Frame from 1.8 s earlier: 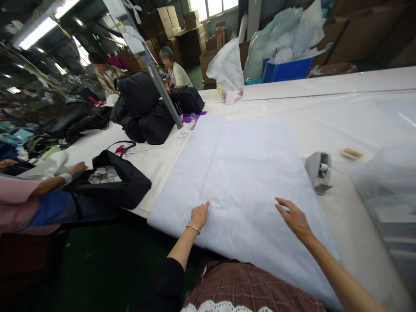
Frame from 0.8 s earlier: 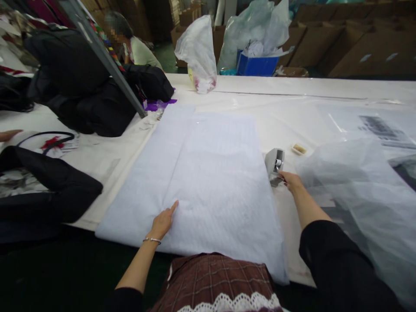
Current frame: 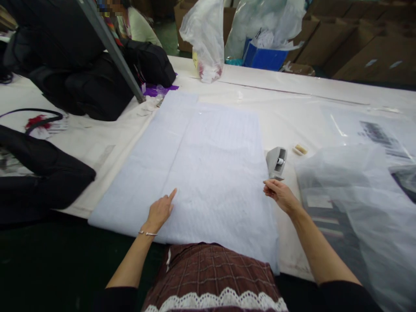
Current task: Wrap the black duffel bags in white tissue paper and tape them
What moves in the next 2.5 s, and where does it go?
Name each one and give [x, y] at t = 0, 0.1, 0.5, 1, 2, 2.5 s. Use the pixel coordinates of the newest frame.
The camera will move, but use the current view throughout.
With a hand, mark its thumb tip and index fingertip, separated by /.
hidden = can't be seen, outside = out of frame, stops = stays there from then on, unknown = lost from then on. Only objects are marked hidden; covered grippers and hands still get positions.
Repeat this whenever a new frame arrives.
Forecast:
strip of clear tape: [265, 182] [248, 183] [204, 194] [193, 196] [184, 160] [188, 163]
left hand: [171, 204]/[176, 190] [181, 198]/[185, 186] [203, 193]/[205, 191] [190, 197]/[191, 197] [174, 160]/[177, 159] [178, 163]/[173, 158]
right hand: [264, 182]/[265, 185] [250, 185]/[249, 186] [203, 195]/[204, 191] [190, 196]/[192, 195] [185, 162]/[188, 161] [195, 163]/[199, 163]

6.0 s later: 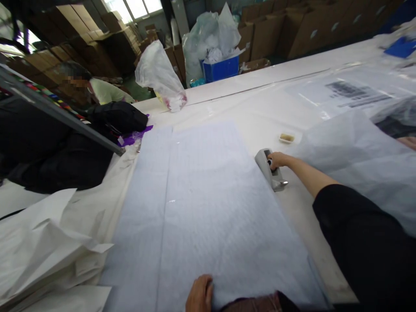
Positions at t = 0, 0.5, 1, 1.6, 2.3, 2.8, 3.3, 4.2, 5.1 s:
left hand: [208, 284]/[212, 281] [207, 288]/[212, 285] [208, 285]/[212, 286] [207, 282]/[211, 286] [208, 284]/[211, 288] [250, 200]/[250, 198] [276, 166]/[270, 161] [269, 161]/[266, 161] [269, 164]/[270, 159]
right hand: [271, 166]/[267, 163] [271, 163]/[267, 161] [273, 164]/[269, 161] [273, 163]/[268, 162] [272, 167]/[281, 158] [275, 185]/[284, 175] [270, 183]/[280, 175] [269, 184]/[279, 176] unknown

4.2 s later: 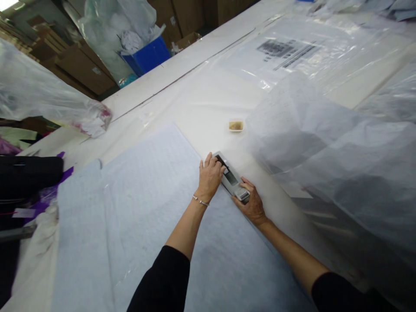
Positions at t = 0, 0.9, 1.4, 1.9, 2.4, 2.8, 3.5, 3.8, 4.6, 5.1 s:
black tape dispenser spindle: hidden hidden [227, 171] [221, 186] outside hidden hidden hidden hidden hidden
empty white tape core: hidden hidden hidden [222, 190] outside hidden hidden hidden hidden hidden
empty white tape core: hidden hidden hidden [223, 194] outside hidden hidden hidden hidden hidden
left hand: [225, 167]/[223, 167] [227, 171]/[225, 164] [228, 172]/[228, 166] [218, 190]/[219, 176] outside unknown

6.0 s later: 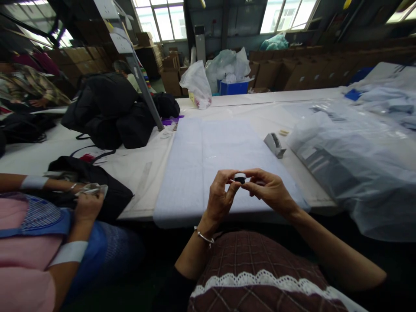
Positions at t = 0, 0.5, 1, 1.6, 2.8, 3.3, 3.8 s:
black tape dispenser spindle: [240, 179] [238, 186] [236, 190] [244, 183] [224, 194] hidden hidden
empty white tape core: [240, 175] [237, 182] [235, 188] hidden [206, 260] hidden hidden
left hand: [240, 182]/[239, 173] [235, 185]/[237, 179] [233, 186]/[232, 188] [242, 193]/[239, 196] [193, 259]/[200, 255] unknown
right hand: [241, 185]/[241, 175] [240, 190]/[237, 179] [237, 194]/[232, 185] [241, 187]/[241, 183] [226, 193]/[224, 190] [216, 188]/[217, 193] [228, 174]/[226, 177]

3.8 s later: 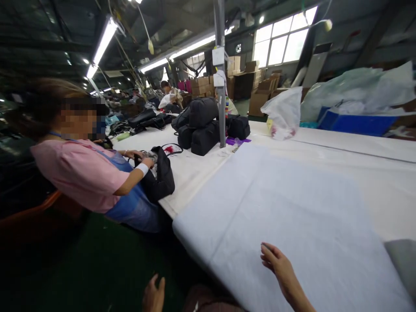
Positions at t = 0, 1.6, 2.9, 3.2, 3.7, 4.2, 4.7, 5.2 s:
roll of clear tape: hidden hidden [257, 181] [295, 215] [254, 206] [237, 193] [226, 191] [196, 205]
roll of clear tape: hidden hidden [259, 190] [297, 229] [254, 219] [236, 202] [223, 199] [205, 210]
left hand: [162, 269]/[164, 267] [232, 150]/[231, 147] [263, 199]/[258, 176] [302, 242]/[296, 209] [259, 234]/[252, 194] [236, 213]/[238, 188] [220, 207]/[226, 186] [195, 210]/[199, 203]

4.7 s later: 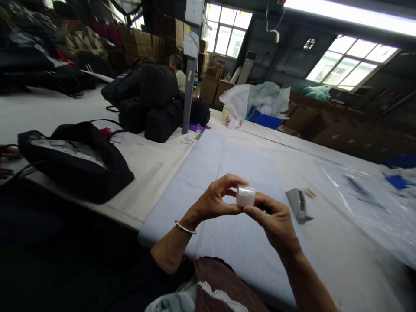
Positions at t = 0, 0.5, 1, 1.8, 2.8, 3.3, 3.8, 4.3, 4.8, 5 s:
black tape dispenser spindle: hidden hidden hidden [214, 190] [247, 206] [275, 214] [283, 217] [282, 222] [285, 233] [289, 236]
roll of clear tape: [246, 192] [181, 209] [156, 219] [190, 172] [236, 200] [262, 205] [283, 212] [283, 219] [287, 228] [289, 232]
roll of clear tape: [245, 201] [193, 211] [193, 155] hidden hidden hidden hidden hidden hidden hidden
left hand: [248, 212]/[248, 187] [184, 215]/[182, 204] [160, 217]/[158, 213] [183, 169]/[193, 168] [236, 204]/[238, 186] [270, 212]/[260, 198] [283, 211]/[273, 205] [288, 223]/[275, 207] [291, 235]/[279, 219] [294, 237]/[281, 224]
right hand: [244, 206]/[244, 206] [190, 216]/[191, 219] [185, 157]/[189, 157] [213, 189]/[214, 187] [250, 214]/[253, 203] [274, 221]/[272, 210] [288, 228]/[293, 210] [280, 235]/[283, 213] [286, 244]/[283, 222] [289, 245]/[286, 228]

